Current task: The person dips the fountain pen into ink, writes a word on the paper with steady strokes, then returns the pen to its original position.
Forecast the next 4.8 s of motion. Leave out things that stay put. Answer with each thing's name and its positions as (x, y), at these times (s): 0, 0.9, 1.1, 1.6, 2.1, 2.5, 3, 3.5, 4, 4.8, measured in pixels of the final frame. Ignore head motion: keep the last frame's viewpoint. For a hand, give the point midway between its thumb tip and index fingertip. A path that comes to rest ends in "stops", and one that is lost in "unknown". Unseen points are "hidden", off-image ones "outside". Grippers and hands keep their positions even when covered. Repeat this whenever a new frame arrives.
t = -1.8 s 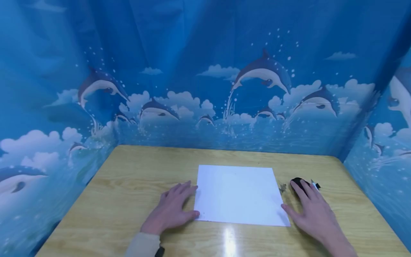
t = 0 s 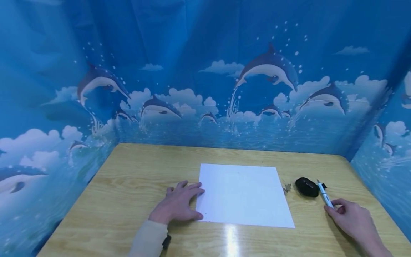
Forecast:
right hand: (330, 205) (333, 201) (332, 201) (330, 199) (329, 194) (325, 195) (325, 196) (317, 194) (316, 192) (314, 190)

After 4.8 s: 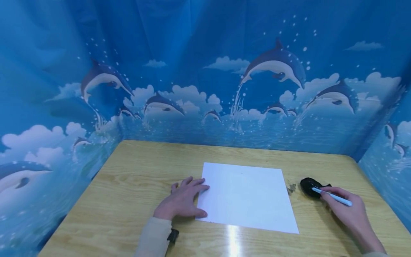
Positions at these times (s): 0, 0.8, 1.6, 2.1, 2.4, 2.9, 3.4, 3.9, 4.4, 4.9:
light blue fountain pen: (332, 196) (338, 196) (325, 194) (311, 191) (301, 187) (284, 183) (273, 181) (263, 180) (253, 179) (243, 177)
right hand: (319, 191) (322, 187) (307, 184) (295, 182) (286, 181) (270, 177) (259, 177) (250, 175) (241, 175) (232, 176)

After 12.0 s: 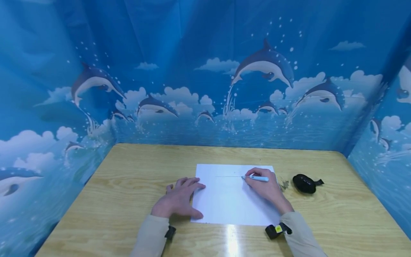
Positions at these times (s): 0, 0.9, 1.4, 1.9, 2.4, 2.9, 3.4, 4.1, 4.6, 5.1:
light blue fountain pen: (256, 178) (259, 178) (260, 178) (262, 179) (264, 179) (266, 179) (269, 179) (272, 179) (275, 180) (276, 180)
right hand: (245, 177) (249, 178) (250, 178) (252, 178) (254, 178) (256, 178) (259, 178) (261, 178) (264, 178) (266, 178)

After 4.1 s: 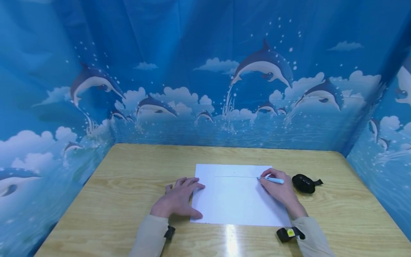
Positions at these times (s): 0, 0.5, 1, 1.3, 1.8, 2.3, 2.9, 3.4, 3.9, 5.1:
light blue fountain pen: (271, 179) (274, 180) (276, 180) (277, 180) (272, 174) (258, 171) (253, 167) stops
right hand: (261, 178) (264, 178) (265, 178) (266, 178) (261, 172) (248, 170) (243, 168) stops

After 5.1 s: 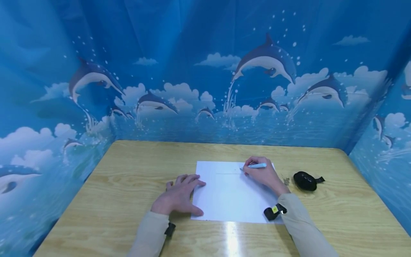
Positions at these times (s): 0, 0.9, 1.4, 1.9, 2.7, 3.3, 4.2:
light blue fountain pen: (254, 166) (255, 168) (254, 169) (254, 170) (253, 173) (252, 174) (251, 176)
right hand: (244, 168) (243, 171) (243, 172) (242, 173) (242, 176) (241, 178) (240, 181)

